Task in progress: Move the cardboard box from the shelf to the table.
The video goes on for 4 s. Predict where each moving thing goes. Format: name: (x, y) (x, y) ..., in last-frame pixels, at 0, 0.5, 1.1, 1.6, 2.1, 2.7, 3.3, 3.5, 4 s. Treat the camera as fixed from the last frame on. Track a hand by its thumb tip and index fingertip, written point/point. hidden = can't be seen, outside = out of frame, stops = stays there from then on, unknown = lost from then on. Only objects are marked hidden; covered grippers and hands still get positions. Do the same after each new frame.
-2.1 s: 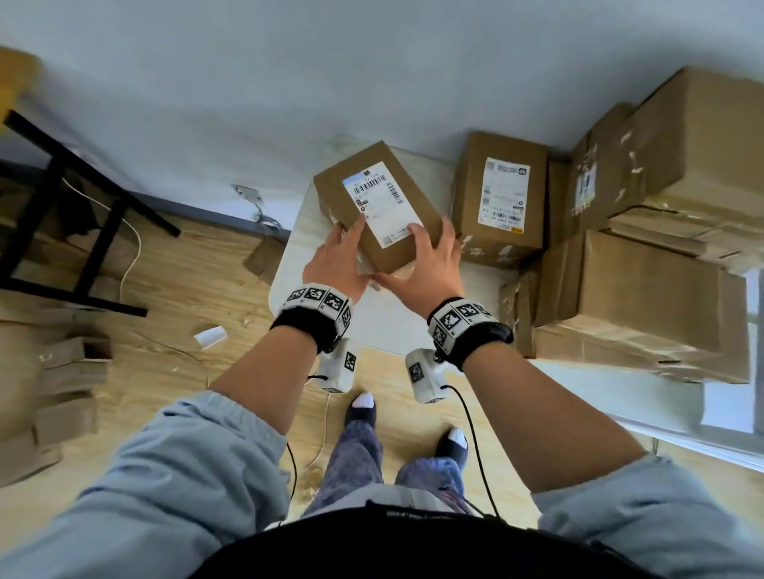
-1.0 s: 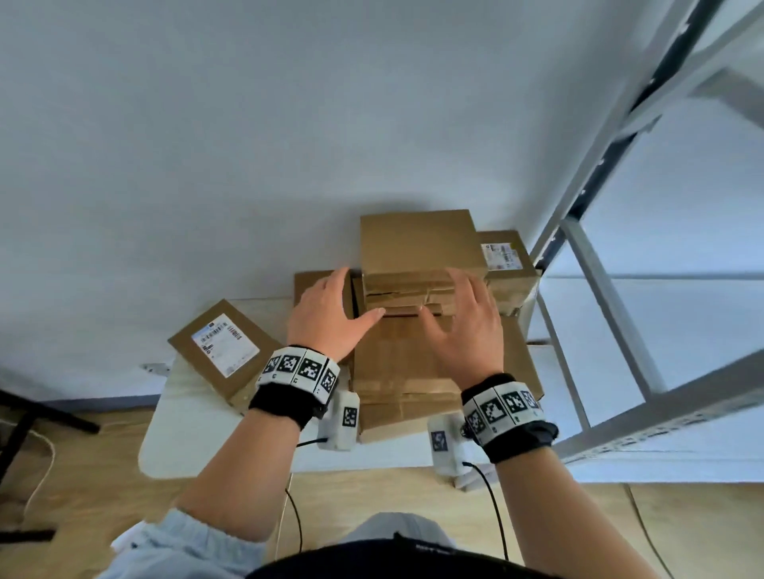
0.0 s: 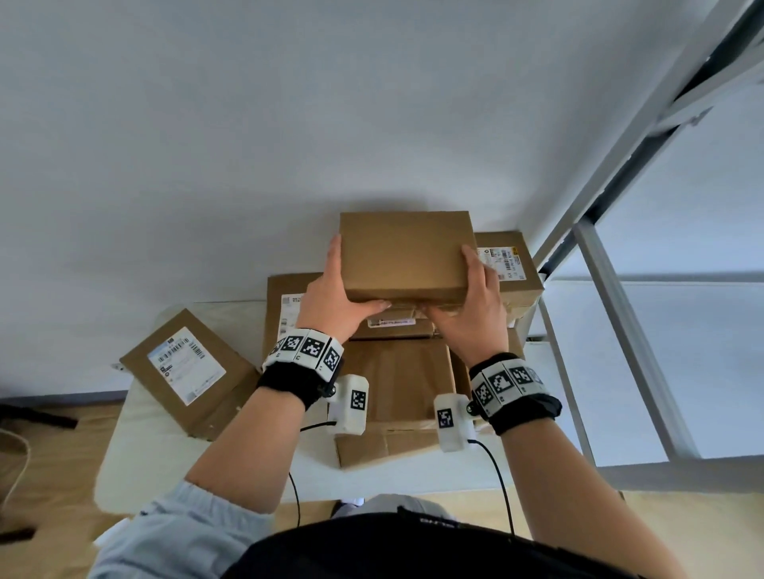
large cardboard box with yellow-marked label: (406, 255) (429, 249) (483, 405) outside outside outside (704, 414) (707, 422) (707, 422)
left hand: (389, 304)/(335, 233) (413, 301)/(345, 236) (499, 530)/(409, 422) outside outside outside outside outside outside/(672, 531)
right hand: (422, 305)/(465, 249) (452, 303)/(522, 242) (554, 484)/(616, 424) outside outside outside outside outside outside

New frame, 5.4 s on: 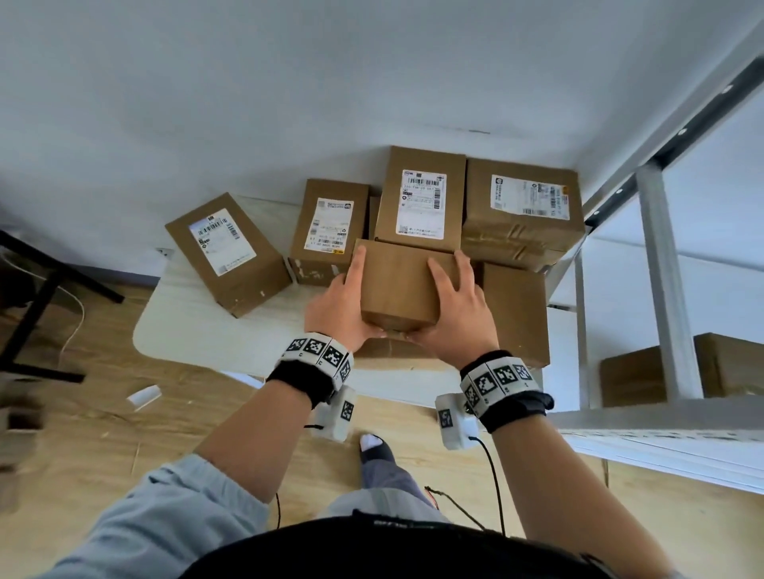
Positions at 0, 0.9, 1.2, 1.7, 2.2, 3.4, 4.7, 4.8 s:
small cardboard box with torn label patch: (403, 284) (539, 505) outside outside outside outside stops
left hand: (385, 336)/(356, 246) (504, 568)/(492, 449) outside/(738, 544) outside outside outside outside outside
right hand: (401, 333)/(433, 261) (561, 575)/(618, 533) outside outside outside outside outside outside

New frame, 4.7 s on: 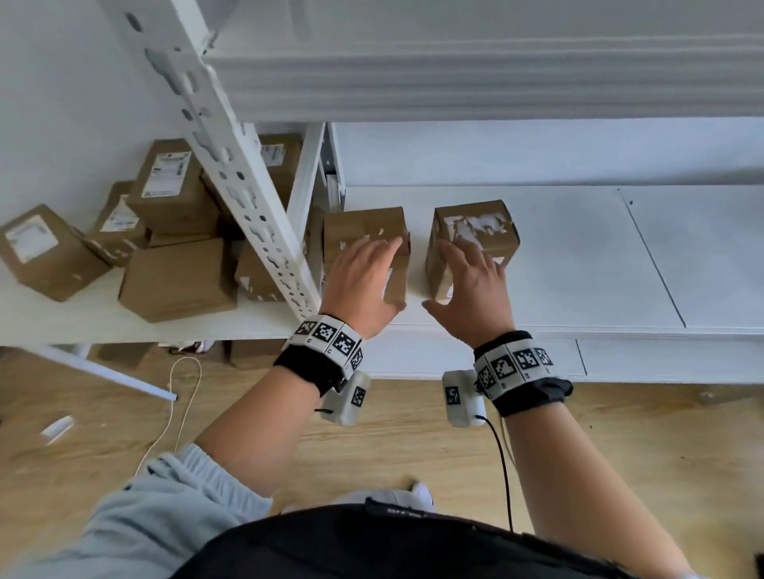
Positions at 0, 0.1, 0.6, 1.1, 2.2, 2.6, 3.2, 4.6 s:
taped cardboard box with white flecks: (179, 279) (179, 279) (179, 279) (179, 279) (150, 265) (121, 316) (333, 403) (631, 243)
left hand: (401, 304)/(392, 240) (380, 318)/(369, 254) (195, 364)/(173, 300) (121, 328)/(86, 274) (128, 295)/(95, 261) (86, 336)/(42, 299) (291, 454)/(275, 328) (626, 248)/(629, 214)
right hand: (427, 306)/(442, 248) (405, 321)/(421, 259) (207, 377)/(222, 312) (146, 331)/(150, 271) (157, 296)/(171, 255) (138, 373)/(147, 305) (347, 484)/(406, 401) (631, 276)/(664, 243)

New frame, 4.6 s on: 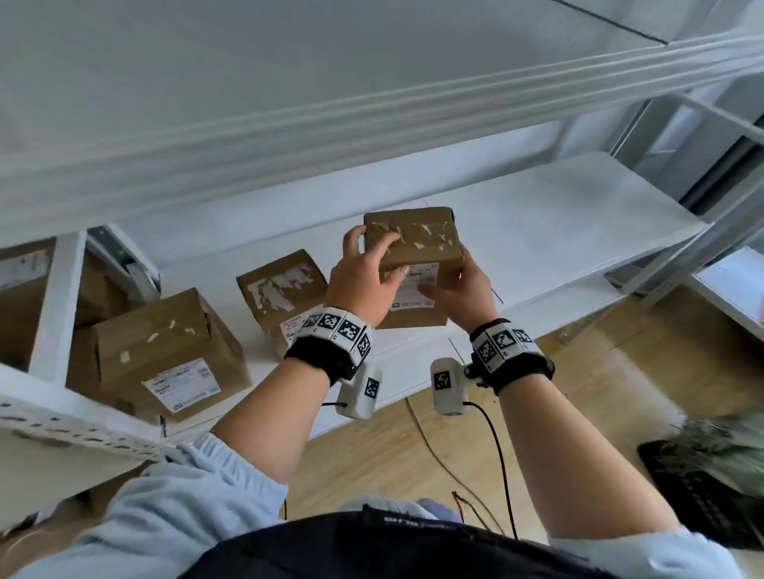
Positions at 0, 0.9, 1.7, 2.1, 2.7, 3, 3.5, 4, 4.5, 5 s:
taped cardboard box with white flecks: (413, 260) (374, 257) (368, 275) stops
left hand: (404, 269)/(397, 238) (388, 269)/(363, 250) (284, 392)/(227, 344) outside outside outside outside outside outside outside
right hand: (424, 288)/(439, 251) (388, 282)/(401, 244) (315, 355)/(333, 282) (114, 575)/(93, 480) outside outside outside outside outside outside

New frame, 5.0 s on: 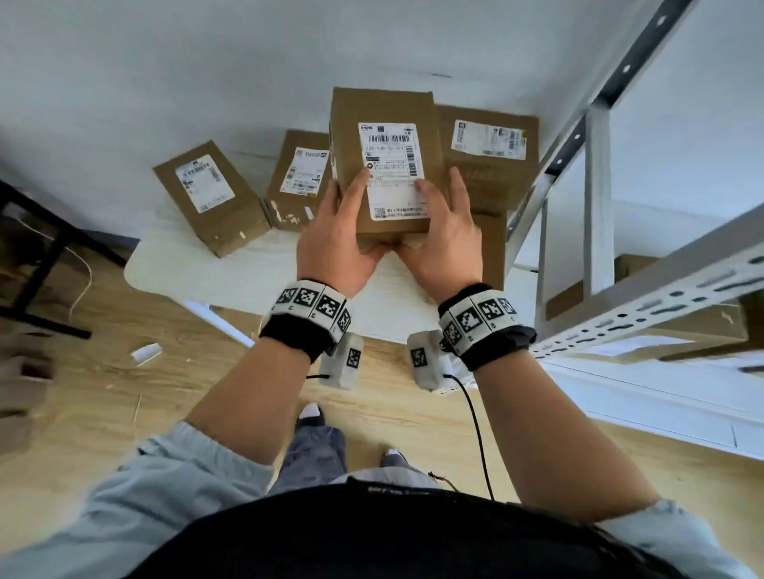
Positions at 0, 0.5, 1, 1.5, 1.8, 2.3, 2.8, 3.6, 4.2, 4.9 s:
cardboard box with long barcode label: (387, 164) (434, 264) (622, 503) outside outside outside outside outside outside outside
left hand: (388, 250)/(362, 176) (429, 376)/(401, 292) outside/(584, 533) outside outside outside outside outside outside outside/(719, 537)
right hand: (402, 246)/(423, 190) (442, 366)/(481, 301) outside/(662, 566) outside outside outside outside outside outside outside

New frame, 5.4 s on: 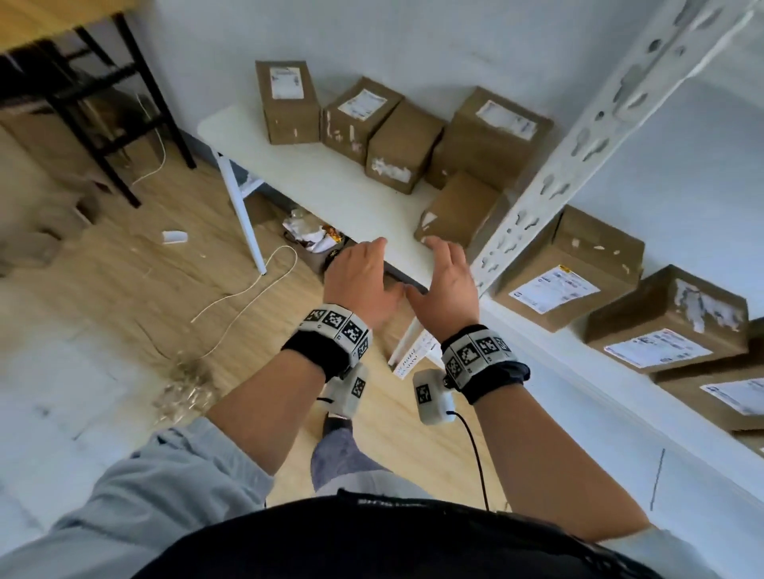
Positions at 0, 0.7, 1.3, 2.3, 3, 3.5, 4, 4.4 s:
flat cardboard box with torn white strip: (403, 146) (403, 146) (410, 140) (403, 150) (432, 314) (721, 553) outside outside
left hand: (403, 281)/(380, 237) (379, 142)/(368, 112) (384, 164)/(388, 129) (377, 114)/(374, 100) (423, 277)/(425, 252) outside/(757, 488) outside outside
right hand: (405, 288)/(427, 243) (399, 156)/(421, 131) (397, 171)/(425, 147) (430, 124)/(455, 116) (461, 305)/(502, 306) outside outside outside

